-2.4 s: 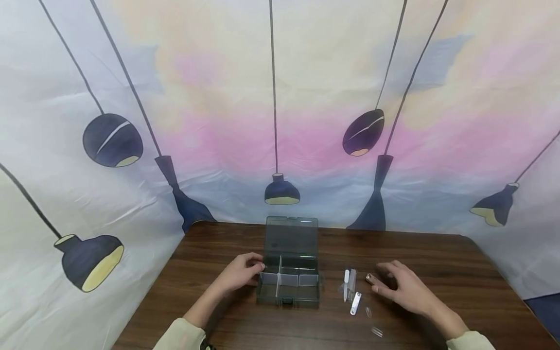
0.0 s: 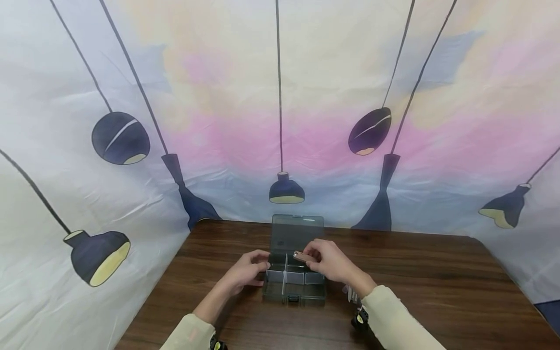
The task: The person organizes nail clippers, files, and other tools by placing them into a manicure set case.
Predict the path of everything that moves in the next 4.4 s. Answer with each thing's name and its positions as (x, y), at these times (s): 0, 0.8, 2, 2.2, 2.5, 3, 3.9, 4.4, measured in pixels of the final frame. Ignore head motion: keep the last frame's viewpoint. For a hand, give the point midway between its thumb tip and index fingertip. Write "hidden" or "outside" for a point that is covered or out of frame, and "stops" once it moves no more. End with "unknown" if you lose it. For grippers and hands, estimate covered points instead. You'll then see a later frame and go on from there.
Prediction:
right hand: (298, 262) (293, 265) (335, 269) (342, 275) (348, 286) (353, 297) (352, 306) (352, 301)

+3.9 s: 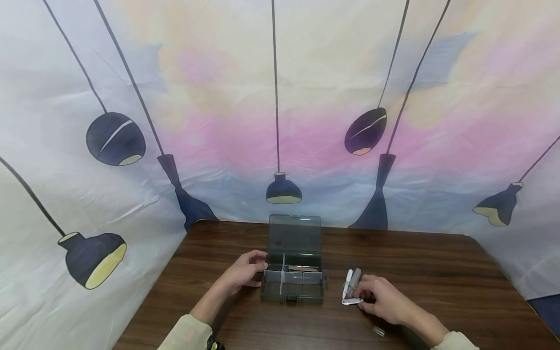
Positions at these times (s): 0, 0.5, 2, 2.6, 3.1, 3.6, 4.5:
small silver nail clipper: (353, 301) (351, 298) (299, 262) (298, 268) (301, 278) stops
right hand: (349, 304) (349, 300) (295, 264) (295, 266) (314, 263) (337, 269) (346, 283)

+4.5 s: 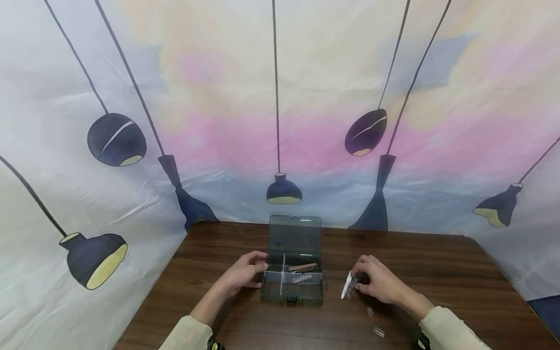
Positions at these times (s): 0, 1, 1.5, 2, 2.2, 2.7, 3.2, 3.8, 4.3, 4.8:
clear glass nail file: (354, 283) (353, 285) (352, 286) (351, 285) (346, 278) (318, 274) (297, 275) (294, 278) (295, 279) (307, 294)
right hand: (347, 283) (349, 286) (351, 288) (350, 286) (344, 281) (317, 278) (297, 278) (292, 282) (293, 281) (303, 274)

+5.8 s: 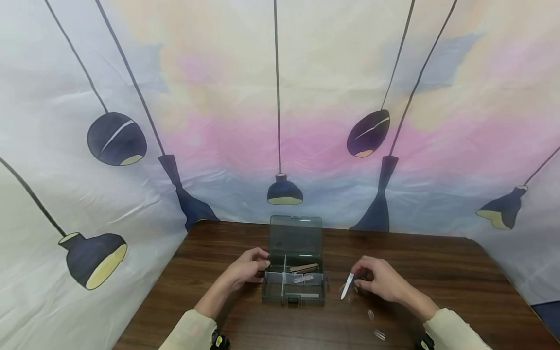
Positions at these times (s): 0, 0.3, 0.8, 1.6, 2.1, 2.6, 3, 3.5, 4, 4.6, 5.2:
clear glass nail file: (353, 293) (353, 292) (354, 293) (355, 294) (347, 282) (331, 279) (311, 277) (298, 277) (296, 279) (304, 289) (304, 289)
right hand: (347, 280) (348, 286) (351, 291) (355, 296) (348, 287) (330, 285) (311, 285) (297, 284) (295, 284) (307, 276) (337, 272)

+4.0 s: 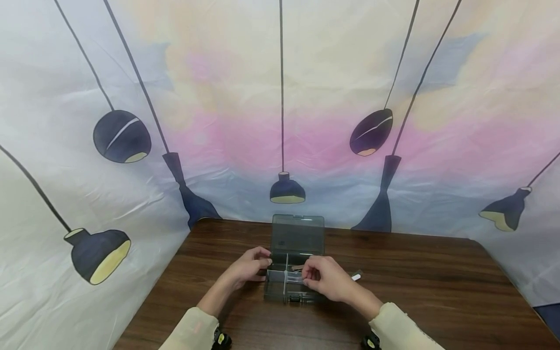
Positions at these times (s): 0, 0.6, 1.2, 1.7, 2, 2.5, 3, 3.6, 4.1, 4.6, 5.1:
white-handled pointed nail file: (355, 278) (355, 278) (355, 278) (347, 283) (347, 281) (346, 280) (344, 270) (322, 270) (308, 276) (304, 279) (305, 283)
clear glass nail file: (297, 277) (305, 288) (305, 288) (305, 288) (305, 288) (305, 288) (305, 288) (305, 288) (305, 288) (305, 288) hidden
right hand: (297, 283) (309, 274) (339, 271) (344, 277) (344, 280) (347, 282) (342, 273) (321, 273) (308, 279) (303, 283) (303, 282)

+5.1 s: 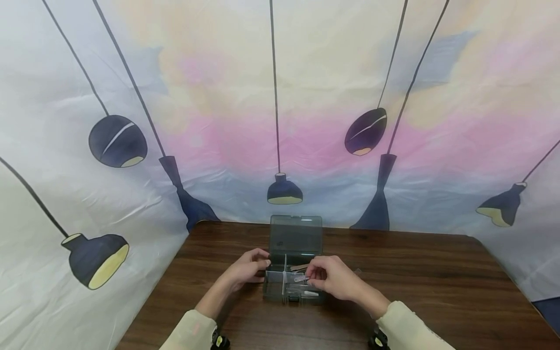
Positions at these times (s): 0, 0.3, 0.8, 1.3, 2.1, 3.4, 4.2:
frosted glass nail file: (345, 284) (345, 284) (345, 284) (346, 283) (345, 284) (332, 272) (300, 275)
right hand: (301, 282) (312, 275) (334, 268) (339, 273) (342, 285) (332, 273) (300, 277)

